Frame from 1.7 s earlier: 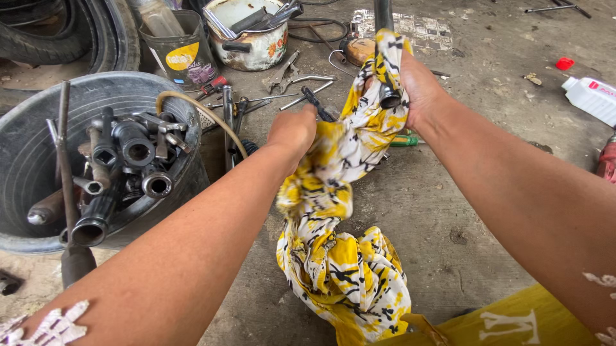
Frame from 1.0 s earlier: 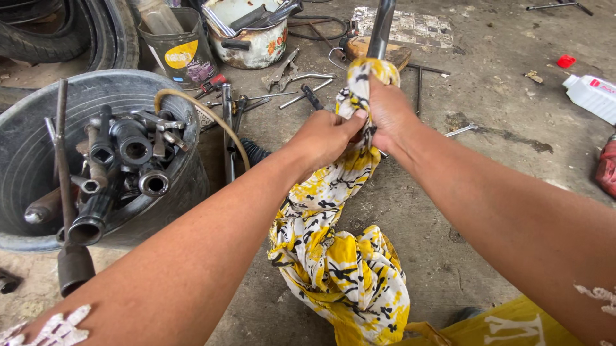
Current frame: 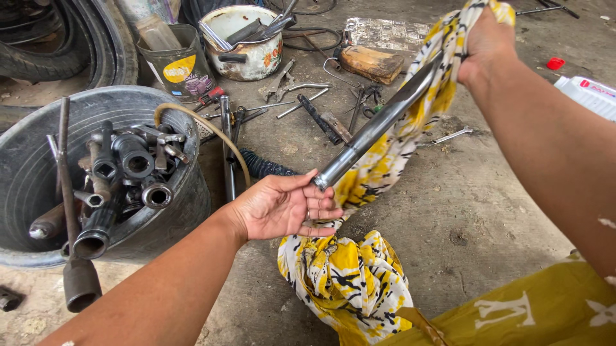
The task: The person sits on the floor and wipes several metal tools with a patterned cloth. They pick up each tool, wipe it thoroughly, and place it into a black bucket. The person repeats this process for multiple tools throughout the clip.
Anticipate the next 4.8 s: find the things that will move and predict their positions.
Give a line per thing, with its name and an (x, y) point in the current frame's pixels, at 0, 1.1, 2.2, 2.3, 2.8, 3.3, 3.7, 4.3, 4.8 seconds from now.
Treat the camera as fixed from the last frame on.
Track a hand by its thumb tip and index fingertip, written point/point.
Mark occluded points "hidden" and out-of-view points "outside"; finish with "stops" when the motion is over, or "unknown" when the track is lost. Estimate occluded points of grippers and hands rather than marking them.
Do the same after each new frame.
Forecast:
yellow, white and black patterned cloth: (354, 207) (344, 225) (349, 209) (350, 205) (355, 211) (342, 235) (342, 244) (328, 248) (333, 248)
chrome metal tube: (390, 113) (388, 91) (364, 109) (365, 119) (370, 120) (367, 78) (356, 94) (297, 117) (296, 108)
left hand: (313, 170)/(327, 192) (328, 175)/(325, 172) (303, 176)/(306, 192) (299, 192)/(297, 207) (305, 180)/(322, 200) (333, 154)/(333, 151) (315, 143)/(310, 142) (273, 87)/(282, 97) (250, 60)/(291, 87)
right hand: outside/(466, 10) (384, 74)/(369, 78) (428, 8)/(407, 32) outside/(428, 17) (461, 7)/(425, 31) (347, 92)/(346, 89) (341, 125)/(337, 125) (323, 136)/(327, 160) (322, 145)/(310, 159)

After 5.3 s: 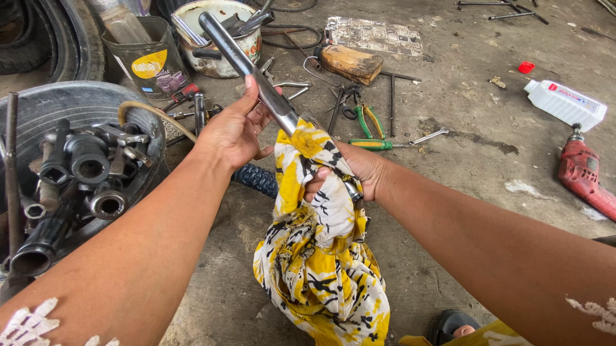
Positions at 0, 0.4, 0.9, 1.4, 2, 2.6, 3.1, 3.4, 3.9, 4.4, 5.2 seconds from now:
yellow, white and black patterned cloth: (321, 242) (324, 243) (321, 246) (323, 244) (329, 226) (338, 219) (337, 220) (318, 232) (305, 226) (312, 239) (352, 228)
chrome metal tube: (279, 108) (290, 111) (285, 118) (306, 133) (375, 102) (364, 141) (333, 139) (245, 120) (57, 115) (48, 138) (150, 144)
left hand: (252, 77)/(267, 91) (251, 55)/(272, 94) (256, 69)/(260, 83) (291, 90)/(278, 97) (354, 141)/(335, 138) (351, 169)/(345, 179) (327, 159)/(343, 170) (268, 110)/(281, 118) (107, 82)/(130, 95) (114, 100)/(117, 120) (233, 32)/(243, 50)
right hand: (305, 142)/(308, 164) (310, 141)/(306, 164) (310, 149)/(309, 172) (304, 136)/(301, 155) (390, 55)/(370, 67) (426, 40)/(405, 51) (358, 45)/(346, 43) (255, 68)/(248, 74) (253, 89)/(241, 94) (297, 114)/(285, 123) (437, 137)/(435, 150)

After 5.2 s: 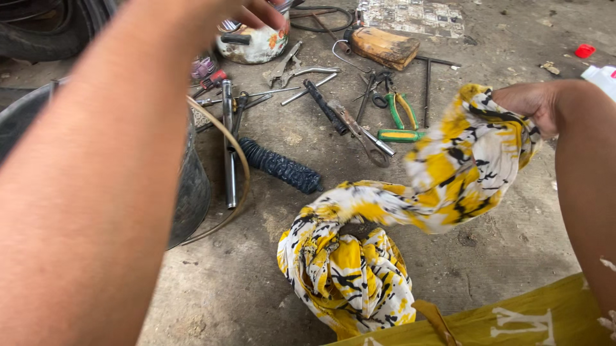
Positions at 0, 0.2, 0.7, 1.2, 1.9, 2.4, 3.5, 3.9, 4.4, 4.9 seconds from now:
yellow, white and black patterned cloth: (375, 211) (377, 221) (371, 210) (373, 210) (353, 209) (356, 202) (356, 200) (365, 195) (363, 205) (374, 194)
chrome metal tube: (186, 113) (199, 116) stops
flat rusty wrench with ring head: (358, 133) (358, 133) (358, 133) (358, 133) (359, 62) (436, 32) (427, 25) (441, 49) (425, 53) (473, 56)
left hand: (265, 2)/(273, 22) (330, 32)/(321, 65) (301, 73)/(312, 102) (297, 97)/(324, 141) (335, 106)/(349, 118) (331, 120)/(344, 117) (329, 94)/(339, 94) (368, 103)/(370, 115) (357, 92)/(364, 101) (402, 105)/(406, 116)
right hand: (472, 119)/(469, 132) (460, 106)/(452, 125) (361, 114)/(376, 117) (367, 126)/(378, 117) (356, 44)/(346, 47) (382, 57)/(377, 53) (378, 56)/(368, 56) (429, 23)/(422, 29) (378, 68)/(373, 67) (488, 6)/(465, 23)

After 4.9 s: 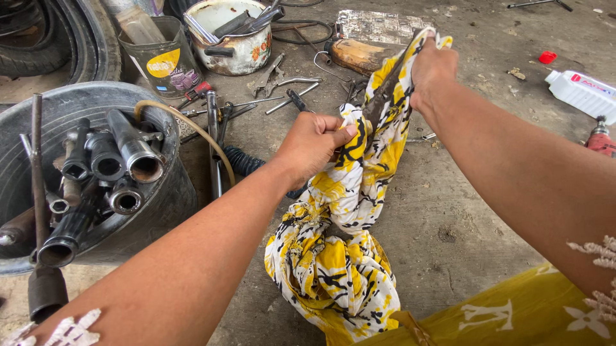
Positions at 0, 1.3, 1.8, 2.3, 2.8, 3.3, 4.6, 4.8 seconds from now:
yellow, white and black patterned cloth: (337, 216) (329, 220) (320, 218) (331, 215) (339, 214) (334, 217) (338, 219) (343, 223)
flat rusty wrench with ring head: (383, 91) (333, 50) (286, 61) (338, 63) (367, 72) (337, 88) (338, 118) (334, 127)
left hand: (356, 130)/(361, 140) (319, 98)/(328, 103) (285, 101)/(293, 96) (322, 114)/(343, 110) (319, 129)/(340, 130) (302, 121)/(307, 113) (333, 110)/(328, 122) (336, 133)/(321, 138)
right hand: (435, 36)/(416, 51) (348, 61)/(330, 68) (308, 91)/(298, 92) (345, 42)/(331, 52) (403, 43)/(398, 48) (374, 74)/(366, 74) (347, 50)/(335, 60) (350, 53)/(342, 73)

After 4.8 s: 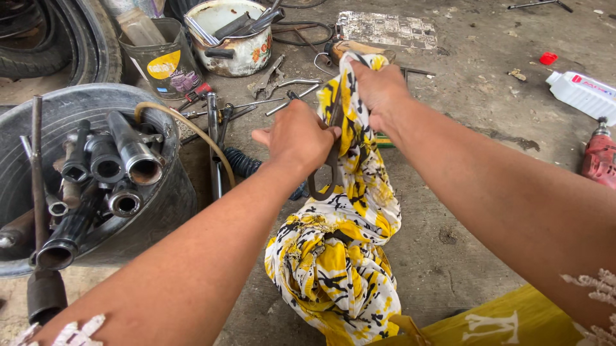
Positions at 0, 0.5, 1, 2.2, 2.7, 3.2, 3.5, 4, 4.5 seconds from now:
yellow, white and black patterned cloth: (342, 226) (338, 233) (335, 236) (337, 234) (345, 240) (344, 249) (349, 250) (342, 240) (350, 237)
flat rusty wrench with ring head: (334, 130) (314, 98) (276, 78) (241, 71) (96, 114) (84, 151) (109, 137) stops
left hand: (337, 135)/(321, 140) (313, 98)/(303, 108) (270, 80)/(272, 96) (220, 45)/(219, 49) (81, 76)/(74, 83) (111, 131)/(101, 135) (144, 50)/(115, 38) (301, 83)/(318, 121) (293, 120)/(306, 154)
right hand: (352, 56)/(344, 76) (326, 72)/(316, 77) (301, 115)/(299, 112) (326, 97)/(330, 100) (328, 116)/(322, 124) (373, 133)/(354, 147) (418, 135)/(401, 135) (373, 122)/(365, 122) (338, 134)/(351, 134)

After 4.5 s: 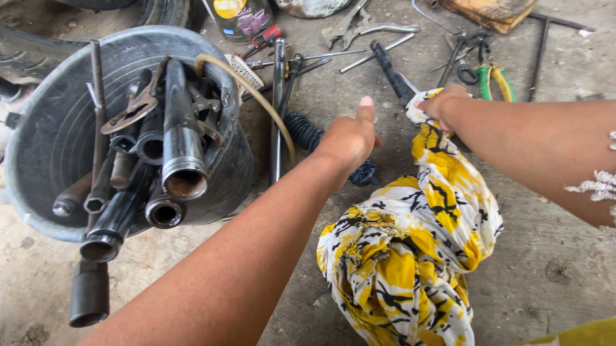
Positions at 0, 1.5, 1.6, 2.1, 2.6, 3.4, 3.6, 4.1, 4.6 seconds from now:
yellow, white and black patterned cloth: (414, 235) (444, 270) (450, 273) (442, 272) (440, 241) (429, 249) (435, 236) (443, 227) (435, 254)
thin dark metal rod tool: (449, 63) outside (583, 9) (559, 2) (592, 26) (507, 38) (577, 41) (578, 77) (536, 21)
left hand: (368, 99)/(379, 145) (470, 61)/(467, 72) (452, 66)/(449, 73) (456, 73)/(447, 101) (485, 112)/(479, 143) (463, 90)/(474, 109) (502, 118)/(507, 139) (487, 149)/(477, 175) (469, 149)/(462, 168)
right hand: (420, 104)/(437, 104) (533, 15)/(483, 19) (550, 9)/(490, 14) (486, 45)/(456, 49) outside (496, 35)/(471, 43) outside outside (509, 3)/(485, 12)

